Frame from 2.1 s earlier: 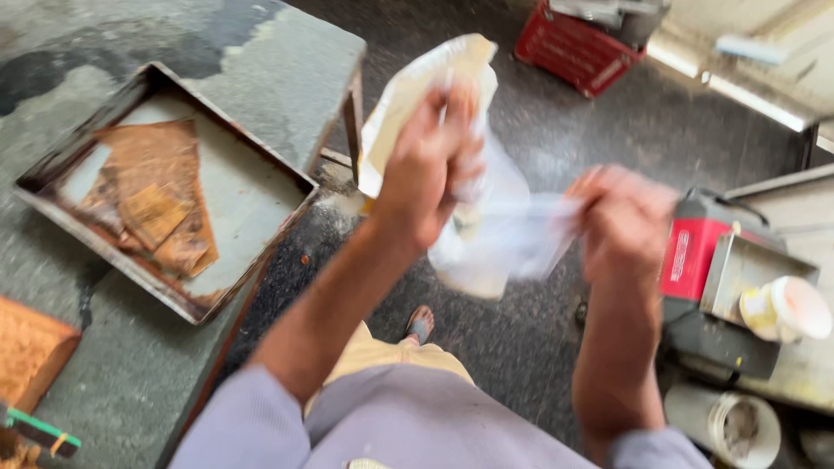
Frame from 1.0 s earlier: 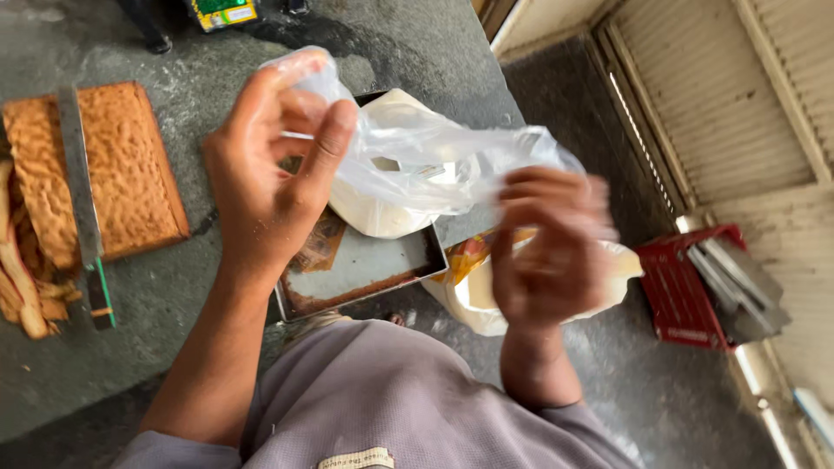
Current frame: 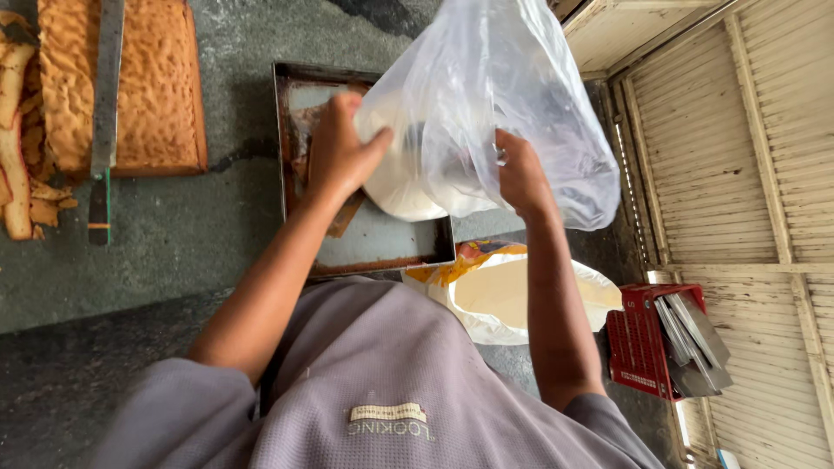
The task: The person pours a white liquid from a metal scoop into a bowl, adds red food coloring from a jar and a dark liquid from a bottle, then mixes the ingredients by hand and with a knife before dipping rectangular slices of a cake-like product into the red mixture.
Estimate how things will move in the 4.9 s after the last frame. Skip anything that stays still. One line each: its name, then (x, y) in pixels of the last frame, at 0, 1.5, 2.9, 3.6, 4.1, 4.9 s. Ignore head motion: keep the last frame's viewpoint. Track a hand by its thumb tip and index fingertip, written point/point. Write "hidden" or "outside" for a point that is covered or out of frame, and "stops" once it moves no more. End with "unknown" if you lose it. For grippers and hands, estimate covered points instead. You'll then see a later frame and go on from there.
clear plastic bag of white granules: (476, 124) (471, 129) (475, 101) stops
metal scoop: (450, 154) (454, 129) (416, 245) outside outside outside
left hand: (387, 128)/(354, 98) (398, 65)/(367, 37) (277, 260)/(230, 216) outside outside outside
right hand: (470, 157)/(475, 150) (518, 127)/(502, 116) (530, 244)/(506, 264) outside outside outside

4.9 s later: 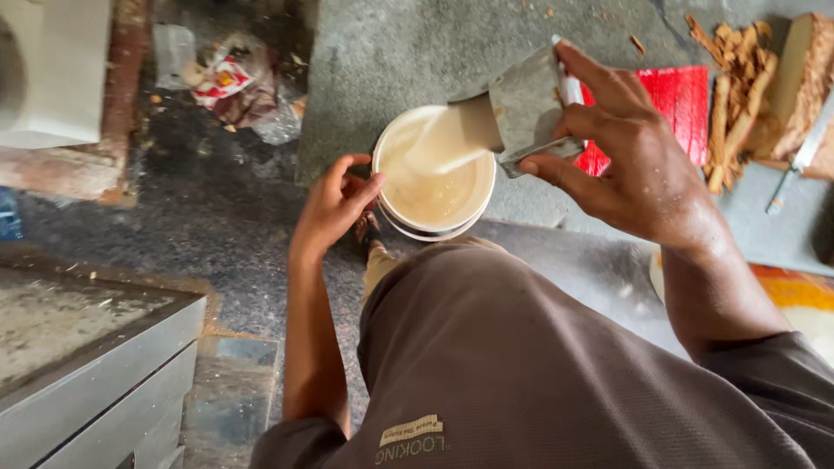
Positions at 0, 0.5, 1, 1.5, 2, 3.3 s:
metal scoop: (515, 115) (487, 142) (560, 153) (716, 174) outside hidden
small white bucket: (434, 169) (443, 151) (447, 144) (285, 196) stops
left hand: (379, 176)/(365, 159) (402, 158)/(391, 151) (399, 148)/(388, 140) (352, 102)/(315, 81) (484, 148)/(468, 120) (542, 221)/(530, 194)
right hand: (528, 174)/(542, 142) (477, 229)/(500, 211) (642, 182)/(626, 173) (788, 233)/(764, 226) outside (727, 222)/(709, 221)

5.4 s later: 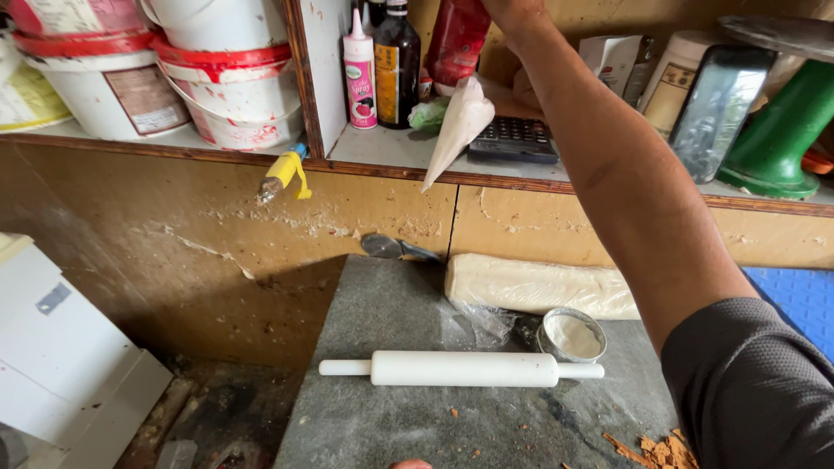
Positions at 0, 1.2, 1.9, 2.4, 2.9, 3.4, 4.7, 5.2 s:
red food coloring jar: (456, 42) outside outside outside outside outside outside outside
left hand: (415, 449)/(408, 438) outside outside outside outside outside outside outside
right hand: (470, 2)/outside outside outside outside outside stops

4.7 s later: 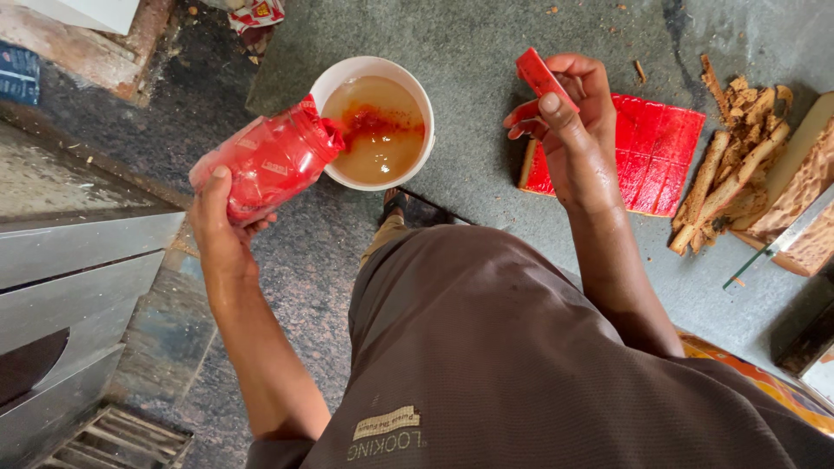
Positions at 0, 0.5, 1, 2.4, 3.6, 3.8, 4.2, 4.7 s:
red food coloring jar: (267, 162) (268, 158) (269, 161) (230, 148) (364, 124) (370, 109) (376, 6) outside
red jar lid: (545, 82) (545, 81) (543, 83) (541, 84) (456, 71) (423, 69) outside outside
left hand: (217, 170)/(231, 156) (231, 163)/(231, 156) (219, 172)/(233, 158) (154, 177)/(184, 129) (277, 126)/(318, 97) (306, 105)/(347, 90) (360, 63)/outside outside
right hand: (551, 98)/(554, 64) (549, 95)/(554, 63) (549, 97)/(551, 64) (547, 97)/(550, 63) (472, 114)/(468, 10) (422, 116)/outside outside outside

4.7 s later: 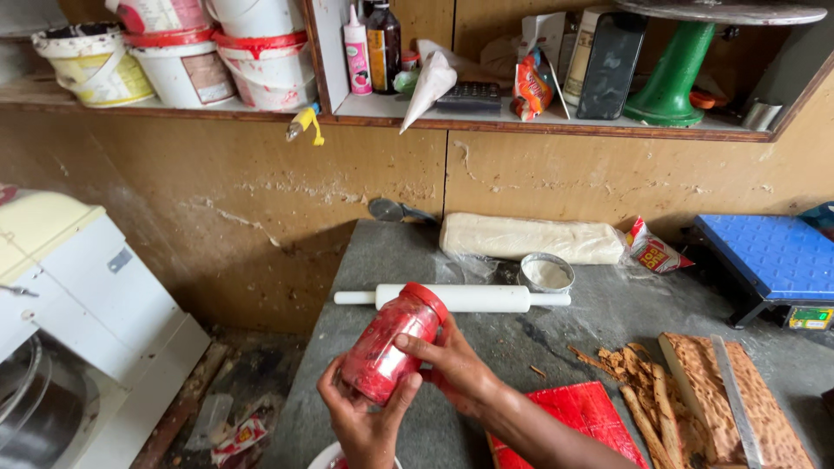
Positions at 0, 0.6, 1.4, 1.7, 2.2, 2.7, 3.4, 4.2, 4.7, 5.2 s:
small white bucket: (345, 459) (345, 459) (345, 459) (345, 459) (345, 459) outside outside (438, 456) (372, 460) outside
red food coloring jar: (392, 345) (375, 270) (342, 87) (353, 124) hidden hidden hidden hidden hidden hidden
red jar lid: (426, 300) (377, 227) (355, 126) (348, 92) hidden hidden hidden hidden hidden hidden
left hand: (409, 380)/(344, 354) (357, 301)/(342, 280) (368, 116)/(320, 93) (368, 164)/(350, 156) outside outside outside outside outside outside
right hand: (402, 338)/(409, 299) (379, 292)/(406, 233) (571, 443)/(582, 429) (552, 407)/(557, 389) (539, 451)/(539, 426) (480, 468)/(481, 440) outside outside outside outside

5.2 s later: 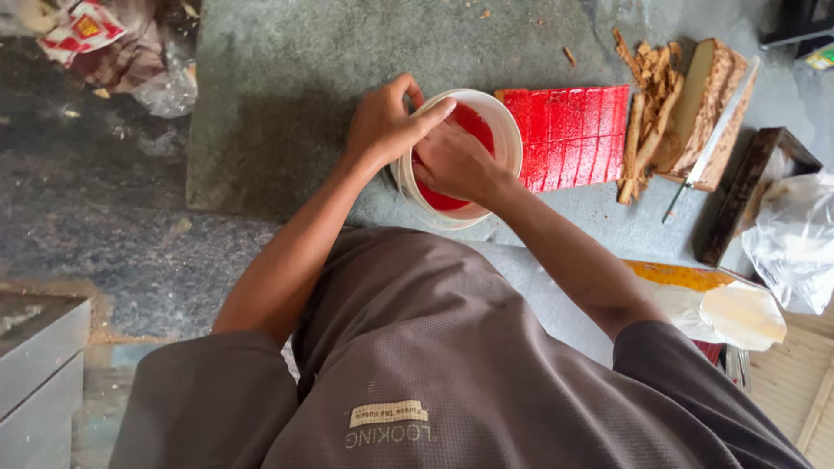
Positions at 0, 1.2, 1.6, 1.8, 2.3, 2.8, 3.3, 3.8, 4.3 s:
left hand: (449, 111)/(413, 116) (438, 99)/(413, 108) stops
right hand: (414, 166)/(410, 147) (402, 153)/(395, 171) (449, 132)/(433, 135) (450, 138)/(434, 142) (409, 183)/(405, 148) (423, 188)/(436, 162) (400, 170)/(396, 180) (444, 143)/(431, 148) (477, 103)/(482, 149)

